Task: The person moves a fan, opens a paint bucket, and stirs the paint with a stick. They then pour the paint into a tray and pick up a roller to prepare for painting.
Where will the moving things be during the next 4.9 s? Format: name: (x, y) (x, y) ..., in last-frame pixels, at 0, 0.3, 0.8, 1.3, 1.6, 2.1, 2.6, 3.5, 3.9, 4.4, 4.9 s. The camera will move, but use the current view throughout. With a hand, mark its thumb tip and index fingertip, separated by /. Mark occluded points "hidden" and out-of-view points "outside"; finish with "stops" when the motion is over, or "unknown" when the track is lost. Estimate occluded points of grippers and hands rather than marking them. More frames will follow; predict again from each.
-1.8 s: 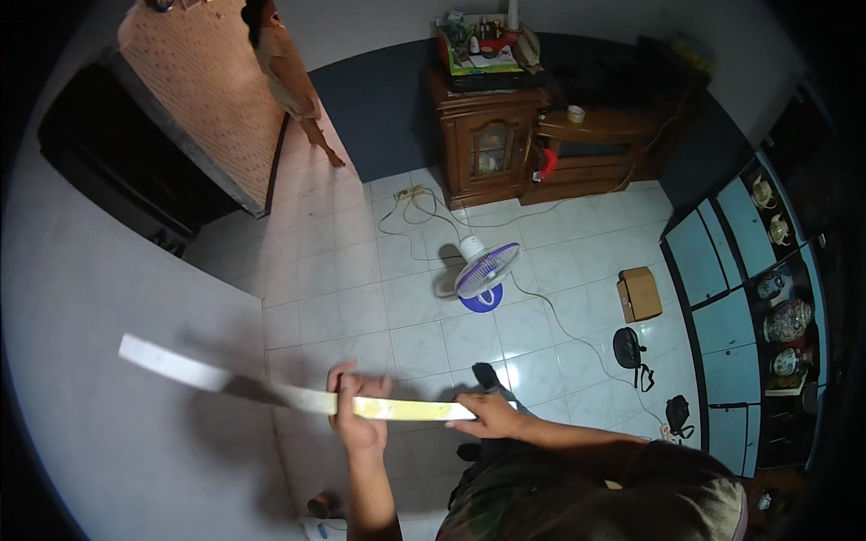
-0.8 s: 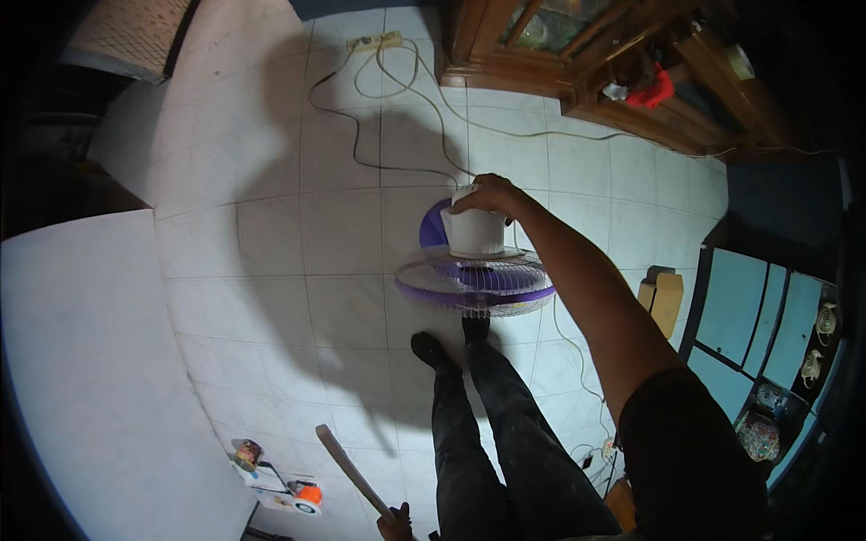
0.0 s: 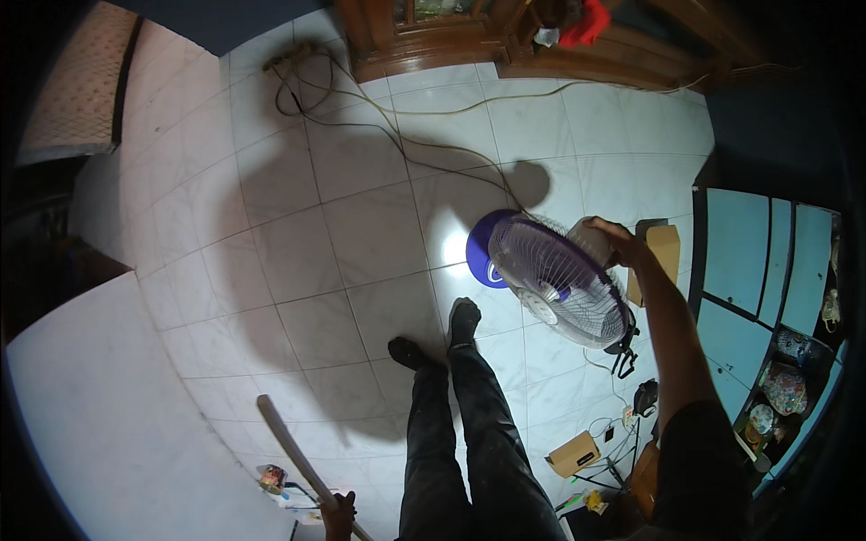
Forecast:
long paint-stained wooden stick: (317, 484) (341, 475) (336, 483) (340, 495) (349, 492) (345, 489) (354, 486) (371, 484) (360, 527) outside outside
purple and white fan: (551, 275) (560, 263) (562, 261) (566, 259) (564, 257) (561, 254) (560, 256) (441, 323) stops
left hand: (350, 494)/(349, 506) (370, 496)/(363, 507) (375, 499)/(371, 512) (381, 506)/(379, 518) (388, 502)/(389, 514) (383, 504)/(382, 516) (391, 501)/(391, 513) (405, 505)/(409, 518) outside/(388, 537) outside outside
right hand: (591, 220)/(583, 226) (598, 213)/(588, 221) (611, 210)/(598, 221) (621, 226)/(622, 216) (627, 227)/(615, 227) (618, 231)/(612, 225) (611, 237)/(611, 221) (683, 190)/(679, 180) (619, 340)/(641, 319) outside outside

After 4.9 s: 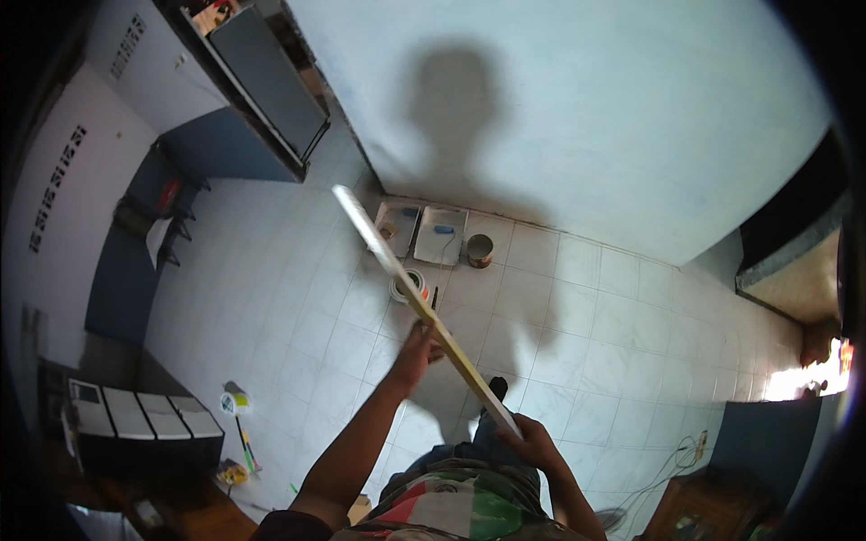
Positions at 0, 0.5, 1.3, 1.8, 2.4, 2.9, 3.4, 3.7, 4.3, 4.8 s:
long paint-stained wooden stick: (436, 327) (503, 305) (503, 316) (504, 315) (515, 299) (453, 216) (522, 294) (532, 312) (537, 305) (517, 298)
white and orange paint bucket: (411, 288) (411, 288) (412, 290) (412, 292) (413, 291) (413, 290) (415, 289) (420, 292) (415, 297) (421, 309)
round paint bucket lid: (407, 284) (407, 284) (410, 285) (410, 288) (410, 286) (410, 285) (412, 284) (418, 287) (411, 292) (416, 303)
left hand: (424, 318)/(440, 323) (399, 324)/(406, 337) (424, 296)/(417, 266) (422, 298)/(418, 270) (424, 297)/(419, 269) (423, 298)/(419, 269) (423, 297)/(419, 268) (433, 293)/(417, 271) (414, 279)/(407, 279) (413, 296)/(398, 300)
right hand: (498, 431)/(503, 428) (539, 346)/(552, 342) (500, 302)/(512, 298) (498, 290)/(512, 289) (519, 265)/(527, 257) (459, 187)/(462, 188) (519, 251)/(523, 264) (524, 271)/(535, 277) (531, 269)/(537, 264) (412, 292)/(413, 286)

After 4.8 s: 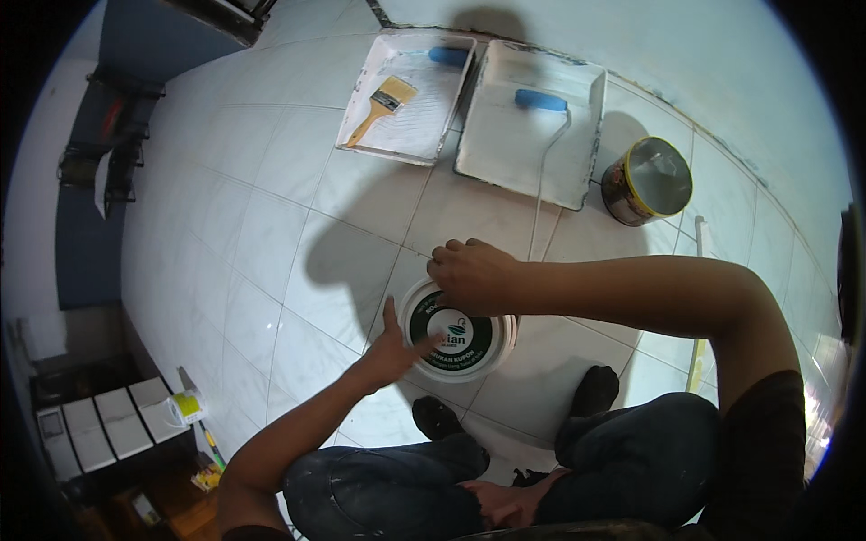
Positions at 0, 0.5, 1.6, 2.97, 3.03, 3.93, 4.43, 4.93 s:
long paint-stained wooden stick: (700, 349) (700, 349) (700, 349) (700, 349) (700, 349) (836, 284) (732, 409) (179, 452)
round paint bucket lid: (451, 329) (459, 336) (462, 334) (372, 271) (380, 270) (371, 261) (364, 268) (364, 268)
left hand: (440, 325)/(401, 300) (471, 387)/(415, 295) (469, 390)/(410, 298) (335, 283)/(383, 261) (340, 281)/(383, 261) (334, 273)/(355, 296) (282, 268)/(295, 247) (373, 368)/(379, 272)
right hand: (440, 303)/(444, 276) (436, 309)/(443, 277) (433, 292)/(449, 268) (736, 331)/(742, 322) (725, 346)/(737, 339) unknown

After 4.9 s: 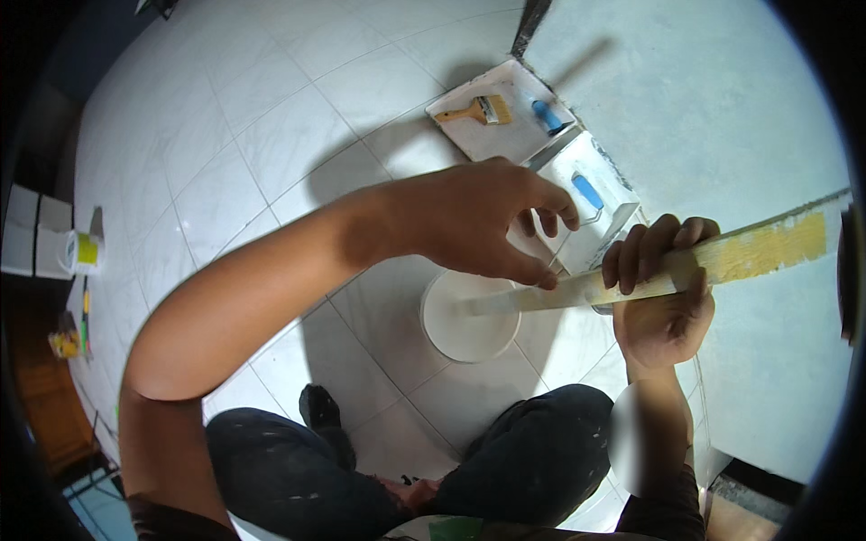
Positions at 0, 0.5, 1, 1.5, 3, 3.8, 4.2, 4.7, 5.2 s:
long paint-stained wooden stick: (683, 268) (636, 321) (591, 301) (587, 332) (542, 346) (536, 309) (533, 319) (529, 264) (538, 309)
left hand: (548, 298)/(561, 236) (549, 364)/(556, 332) (593, 346)/(575, 324) (582, 349)/(567, 331) (556, 327)/(557, 321) (536, 308)/(553, 286) (546, 319)/(553, 294) (545, 289)/(555, 260) (551, 304)/(543, 298)
right hand: (719, 279)/(684, 237) (818, 259)/(788, 256) (763, 225)/(717, 256) (719, 292)/(685, 329) (696, 284)/(657, 291) (682, 291)/(643, 279) (626, 227)/(607, 230) (636, 271)/(616, 265) (702, 263)/(665, 262)

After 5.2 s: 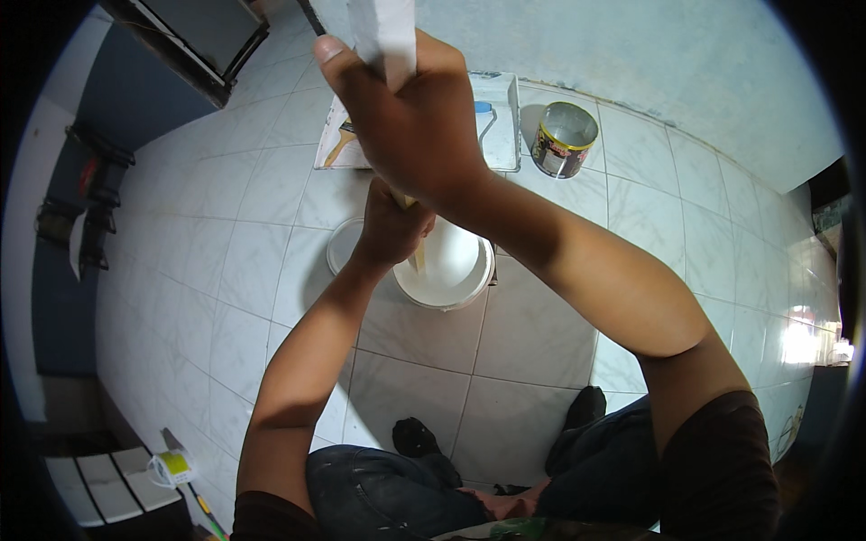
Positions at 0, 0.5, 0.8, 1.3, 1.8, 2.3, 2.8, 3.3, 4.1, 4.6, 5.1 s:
long paint-stained wooden stick: (405, 197) (403, 204) (371, 190) (378, 196) (389, 195) (349, 182) (344, 190) (341, 194) (416, 137) (409, 172) (432, 168)
left hand: (444, 192)/(437, 194) (446, 200)/(438, 191) (427, 178)/(423, 183) (422, 208)/(416, 187) (432, 201)/(427, 198) (432, 218)/(424, 204) (429, 196)/(421, 201) (408, 219)/(398, 216) (468, 151)/(465, 167) (452, 178)/(446, 194) (476, 191)/(470, 208)
right hand: (325, 58)/(349, 81) (289, 95)/(312, 95) (281, 123)/(308, 100) (282, 100)/(308, 101) (286, 91)/(312, 96) (261, 135)/(282, 135) (257, 154)/(277, 144) (267, 136)/(286, 132) outside/(362, 19) (336, 52)/(380, 80) (344, 47)/(388, 79)

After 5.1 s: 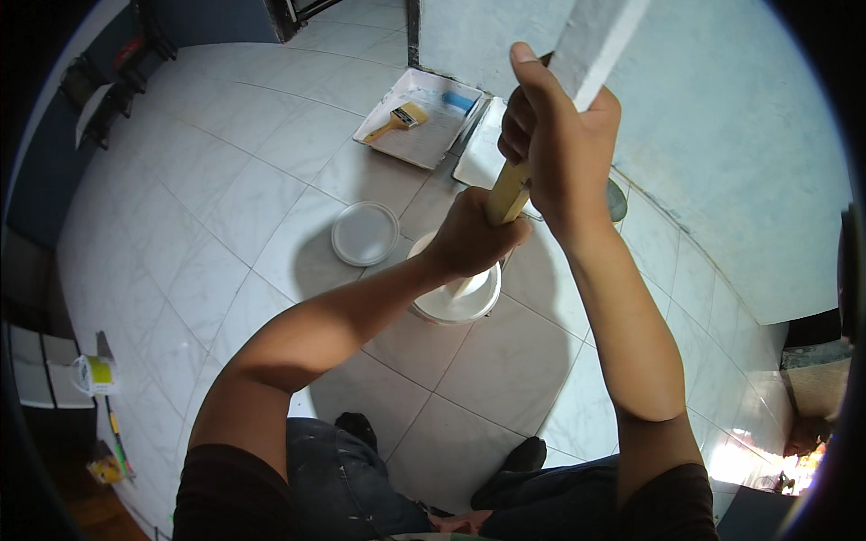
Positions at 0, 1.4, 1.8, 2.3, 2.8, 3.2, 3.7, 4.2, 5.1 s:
long paint-stained wooden stick: (509, 192) (493, 205) (483, 203) (506, 212) (515, 207) (505, 212) (501, 198) (500, 209) (500, 198)
left hand: (522, 227)/(510, 239) (515, 213)/(508, 211) (500, 220)/(490, 226) (519, 243)/(509, 245) (530, 239)/(521, 243) (529, 230)/(523, 221) (518, 216)/(511, 212) (511, 231)/(501, 238) (523, 206)/(513, 213)
right hand: (512, 51)/(532, 101) (492, 46)/(498, 97) (514, 54)/(509, 117) (540, 71)/(547, 138) (538, 60)/(552, 131) (514, 64)/(521, 124) (529, 71)/(527, 114) (526, 80)/(525, 120) (499, 75)/(508, 105)

